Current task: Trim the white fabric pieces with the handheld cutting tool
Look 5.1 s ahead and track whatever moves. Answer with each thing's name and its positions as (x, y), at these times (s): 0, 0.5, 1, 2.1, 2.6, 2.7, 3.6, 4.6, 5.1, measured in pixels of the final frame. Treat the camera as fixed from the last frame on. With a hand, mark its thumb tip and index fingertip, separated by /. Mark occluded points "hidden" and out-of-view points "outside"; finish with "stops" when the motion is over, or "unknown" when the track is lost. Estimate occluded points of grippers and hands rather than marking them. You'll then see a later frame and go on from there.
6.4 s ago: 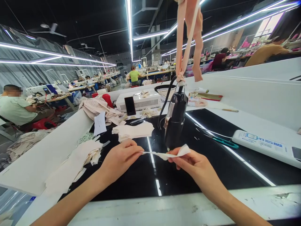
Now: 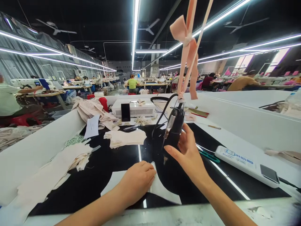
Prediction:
white fabric piece: (153, 185) (141, 192) (132, 186) (130, 187) (128, 183) (128, 183) (127, 186) stops
left hand: (152, 176)/(154, 179) (154, 182)/(157, 183) (155, 179)/(159, 179) (154, 183)/(158, 185) (159, 180)/(160, 182) (160, 181)/(161, 179) (159, 182)/(161, 182) (157, 182)/(160, 180) (156, 181)/(159, 180)
right hand: (164, 142)/(177, 123) (157, 132)/(167, 127) (161, 132)/(167, 130) (163, 132)/(166, 129) (162, 133)/(166, 131) (162, 133)/(166, 131) (162, 132)/(165, 131) (162, 135)/(165, 128) (163, 134)/(166, 129)

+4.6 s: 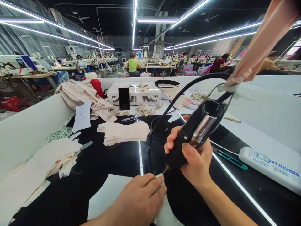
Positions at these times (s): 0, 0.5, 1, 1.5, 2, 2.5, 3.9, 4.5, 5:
white fabric piece: (123, 196) (123, 196) (123, 197) (123, 196) (122, 196) (122, 196) (120, 187) (122, 186) (122, 185)
black handheld cutting tool: (196, 132) (198, 132) (196, 133) (197, 133) (195, 132) (196, 133) (259, 167) (257, 172) (259, 172)
left hand: (162, 192)/(165, 188) (161, 191)/(164, 187) (160, 193)/(165, 188) (159, 193)/(164, 188) (160, 194)/(165, 187) (159, 193)/(163, 186) (159, 192)/(163, 195) (180, 222)/(174, 201) (176, 220)/(174, 198)
right hand: (180, 141)/(183, 127) (182, 139)/(184, 128) (179, 141)/(184, 129) (178, 140)/(183, 128) (175, 139)/(180, 128) (177, 141)/(181, 129) (222, 179)/(222, 140) (220, 185)/(222, 148) (219, 183)/(223, 148)

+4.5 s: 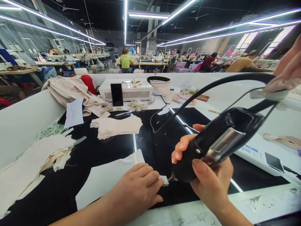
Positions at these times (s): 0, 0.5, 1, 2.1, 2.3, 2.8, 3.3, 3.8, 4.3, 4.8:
black handheld cutting tool: (216, 143) (218, 143) (218, 141) (216, 142) (218, 144) (225, 147) (224, 147) (222, 147) (210, 137) (208, 136)
left hand: (168, 198)/(163, 182) (165, 197)/(163, 180) (164, 196)/(162, 180) (163, 196)/(162, 179) (165, 193)/(164, 180) (161, 190)/(157, 183) (159, 186)/(155, 179) (160, 191)/(158, 183) (161, 192)/(158, 183) (163, 194)/(161, 185)
right hand: (191, 156)/(196, 129) (191, 155)/(197, 129) (193, 150)/(197, 126) (190, 150)/(195, 129) (190, 152)/(197, 129) (195, 157)/(200, 132) (196, 157)/(200, 133) (196, 157)/(200, 133) (186, 144)/(194, 124) (180, 143)/(188, 124)

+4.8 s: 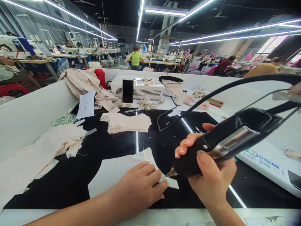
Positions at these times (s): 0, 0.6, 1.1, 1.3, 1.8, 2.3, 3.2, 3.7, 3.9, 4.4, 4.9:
white fabric piece: (124, 171) (123, 170) (123, 169) (123, 169) (123, 168) (148, 167) (144, 178) (142, 181) stops
black handheld cutting tool: (226, 143) (224, 143) (225, 149) (222, 149) (235, 152) (223, 135) (204, 129) (200, 131) (199, 131) stops
left hand: (165, 193)/(164, 184) (163, 189)/(161, 182) (161, 190)/(158, 180) (161, 190)/(158, 180) (162, 187)/(159, 180) (142, 164)/(148, 170) (156, 179)/(160, 164) (154, 179)/(162, 162) (154, 179)/(160, 162) (154, 178)/(162, 164) (153, 177)/(161, 166)
right hand: (194, 145)/(203, 128) (196, 145)/(205, 130) (197, 155)/(203, 134) (197, 152)/(204, 133) (203, 154)/(211, 135) (195, 137)/(205, 131) (180, 133)/(194, 130) (176, 136)/(191, 130) (175, 134)/(190, 129) (172, 136)/(187, 131) (176, 134)/(187, 130)

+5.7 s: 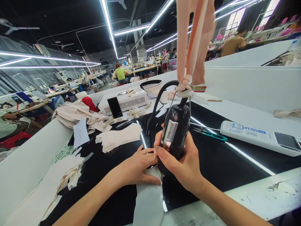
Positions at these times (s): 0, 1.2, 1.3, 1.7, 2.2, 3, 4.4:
white fabric piece: (149, 196) (147, 176) (147, 175) (151, 185) (150, 187) (154, 191) (153, 194)
black handheld cutting tool: (174, 137) (176, 137) (175, 136) (190, 137) (201, 140) (175, 119) (179, 122)
right hand: (154, 145)/(162, 137) (149, 149)/(170, 137) (154, 150)/(172, 139) (166, 142)/(177, 138) (171, 147)/(182, 136) (157, 126)/(167, 120) (160, 130)/(171, 117)

